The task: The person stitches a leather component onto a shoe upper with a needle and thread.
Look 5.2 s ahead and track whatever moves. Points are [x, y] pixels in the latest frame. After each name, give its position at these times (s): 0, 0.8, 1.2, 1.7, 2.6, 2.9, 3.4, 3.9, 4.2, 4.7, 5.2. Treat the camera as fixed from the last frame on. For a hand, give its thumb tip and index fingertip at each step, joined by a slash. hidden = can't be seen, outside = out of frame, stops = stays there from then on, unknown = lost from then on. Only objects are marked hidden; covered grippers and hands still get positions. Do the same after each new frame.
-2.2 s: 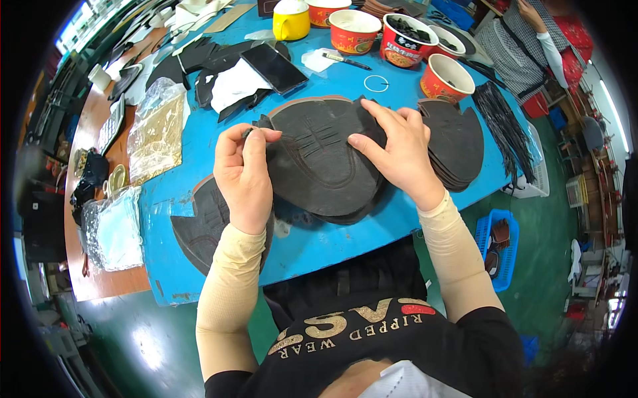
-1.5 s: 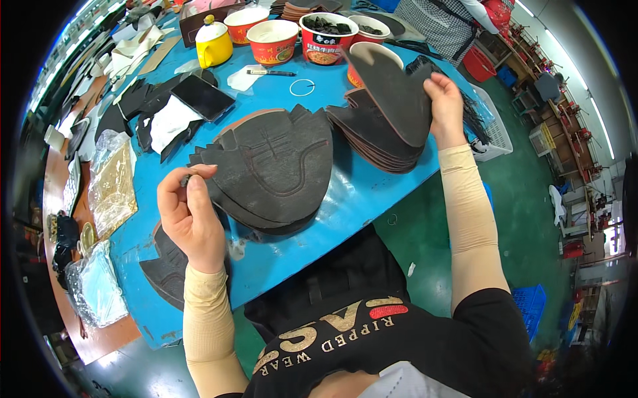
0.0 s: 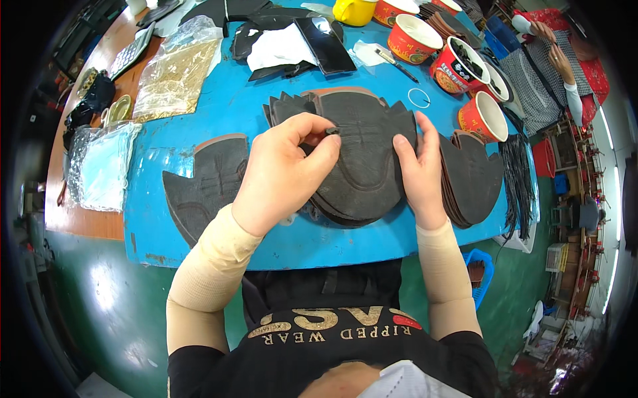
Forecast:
bundle of short black strips: [331, 131] [352, 158] [363, 180] hidden hidden hidden hidden [356, 173] [364, 182] hidden hidden
thin black strip: hidden [367, 148] [390, 141] [371, 150] [365, 152] [364, 150] [362, 150] [362, 149] [362, 149] [361, 148] hidden
thin black strip: hidden hidden hidden hidden hidden hidden hidden hidden hidden [384, 139] [351, 154]
left hand: [334, 140]/[334, 134] [358, 172]/[363, 143] [352, 191]/[358, 171] [348, 206]/[361, 187] [348, 194]/[363, 176] [345, 194]/[361, 176] [347, 189]/[359, 173] [362, 187]/[367, 158] [358, 193]/[363, 166] [335, 180]/[344, 165] [333, 214]/[344, 194]
right hand: [399, 136]/[416, 113] [368, 165]/[381, 147] [399, 154]/[417, 130] [384, 152]/[392, 140] [396, 145]/[402, 133] [381, 144]/[395, 136] [379, 144]/[389, 136] [373, 177]/[385, 159] [372, 185]/[384, 162] [394, 144]/[415, 135] [362, 160]/[372, 150]

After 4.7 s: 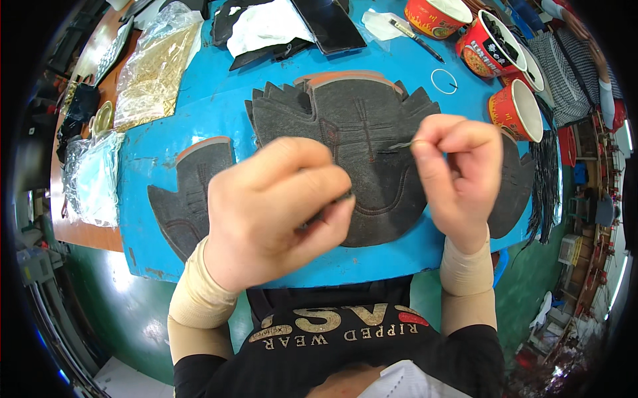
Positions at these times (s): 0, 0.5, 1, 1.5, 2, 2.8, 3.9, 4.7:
thin black strip: [400, 145] [357, 159] [360, 159] [363, 162] [351, 164] [368, 163] [377, 162] [379, 164]
left hand: [332, 202]/[342, 188] [333, 232]/[346, 213] [332, 219]/[343, 200] [324, 210]/[334, 198] [320, 212]/[331, 194] [318, 211]/[331, 198] [325, 212]/[339, 206] unknown
right hand: [412, 151]/[442, 144] [371, 164]/[382, 159] [372, 165]/[381, 160] [446, 146]/[433, 131] [386, 177]/[366, 163] [433, 157]/[415, 141] [400, 163]/[409, 149] [400, 166]/[420, 153]

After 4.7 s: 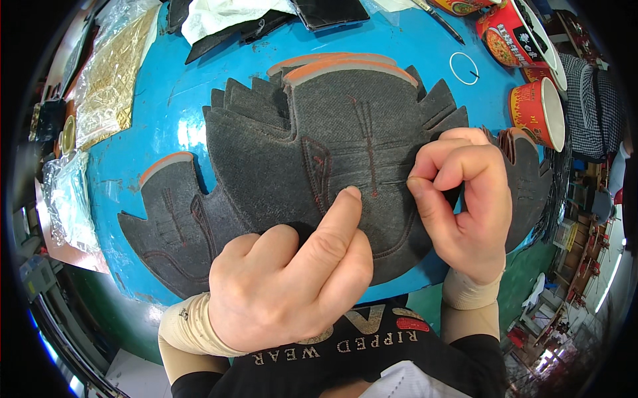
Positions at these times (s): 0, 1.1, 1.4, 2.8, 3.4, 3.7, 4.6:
thin black strip: [383, 184] [363, 186] [360, 183] [366, 185] [349, 188] [365, 185] [367, 203]
right hand: [408, 183]/[438, 180] [429, 171]/[459, 164] [404, 170]/[427, 160] [425, 185]/[415, 176] [392, 193]/[388, 194] [424, 178]/[431, 169] [381, 289]/[422, 298]

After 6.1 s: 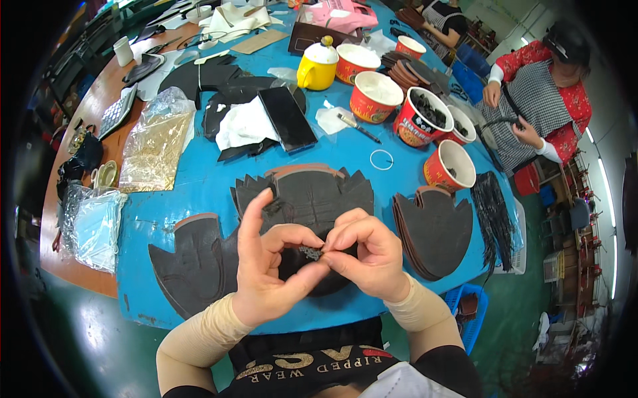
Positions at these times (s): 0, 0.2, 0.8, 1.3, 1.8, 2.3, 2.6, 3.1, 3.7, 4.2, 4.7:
bundle of short black strips: [309, 254] [305, 257] [303, 244] [287, 239] [320, 233] [326, 228] [330, 225] hidden hidden [294, 220] [277, 216]
thin black strip: hidden hidden [323, 244] [336, 214] [330, 219] [331, 214] [333, 212] [329, 215] [327, 214] [322, 213] [317, 212]
thin black strip: hidden hidden hidden hidden hidden hidden hidden hidden hidden [313, 220] [332, 198]
left hand: [319, 265]/[259, 186] [319, 270]/[267, 184] [319, 255]/[276, 181] [284, 245]/[280, 188] [292, 237]/[313, 192] [303, 242]/[343, 205] [303, 233]/[331, 197] [301, 243]/[340, 211] [313, 237]/[344, 202] [303, 226]/[295, 170] [288, 227]/[270, 171]
right hand: [322, 259]/[338, 247] [326, 264]/[340, 251] [332, 246]/[355, 233] [348, 211]/[360, 204] [342, 218]/[350, 209] [342, 218]/[349, 207] [341, 216]/[347, 206] [343, 212]/[349, 208] [336, 210]/[344, 198] [322, 237]/[332, 225] [338, 206]/[350, 197]

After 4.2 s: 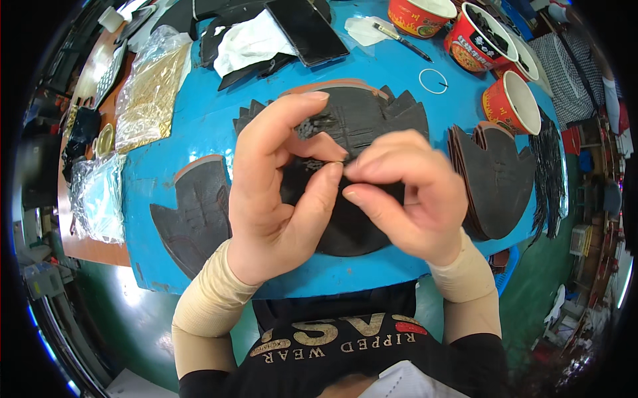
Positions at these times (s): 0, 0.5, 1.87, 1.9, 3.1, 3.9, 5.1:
bundle of short black strips: [312, 165] [289, 158] [339, 161] [339, 161] [332, 166] [324, 179] [327, 178]
thin black strip: [342, 163] [370, 129] hidden hidden hidden hidden hidden
left hand: [327, 170]/[308, 87] [307, 171]/[272, 93] [306, 181]/[328, 143] [306, 181]/[328, 143] [300, 184]/[323, 148] [319, 170]/[327, 125] [347, 206]/[303, 117]
right hand: [355, 186]/[370, 172] [379, 141]/[398, 130] [364, 154]/[358, 156] [364, 153]/[358, 156] [399, 153]/[385, 144] [350, 206]/[384, 179] [359, 206]/[390, 180]

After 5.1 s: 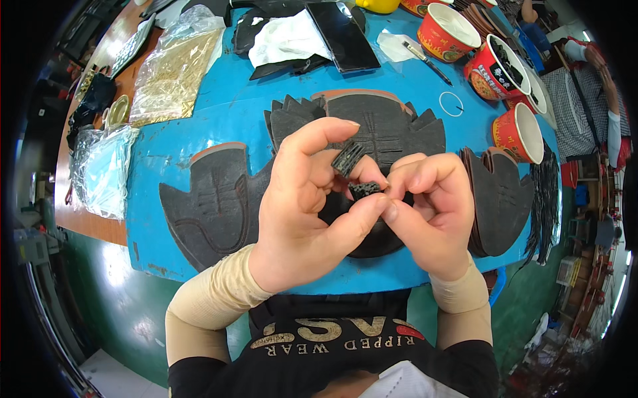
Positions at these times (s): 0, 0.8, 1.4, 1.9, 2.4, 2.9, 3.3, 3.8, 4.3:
bundle of short black strips: [359, 179] [329, 153] [352, 151] [346, 171] hidden hidden hidden hidden hidden
left hand: [371, 207]/[347, 119] [310, 174]/[297, 79] [316, 163]/[339, 88] [320, 144]/[352, 109] [343, 172]/[363, 154] [356, 173]/[376, 148] [353, 173]/[374, 148] [353, 174]/[373, 148] [358, 171]/[378, 147]
right hand: [382, 209]/[415, 188] [404, 146]/[422, 133] [404, 147]/[419, 136] [403, 142]/[416, 132] [402, 143]/[416, 136] [410, 144]/[418, 134] [421, 159]/[412, 149] [423, 153]/[416, 147] [418, 159]/[411, 154]

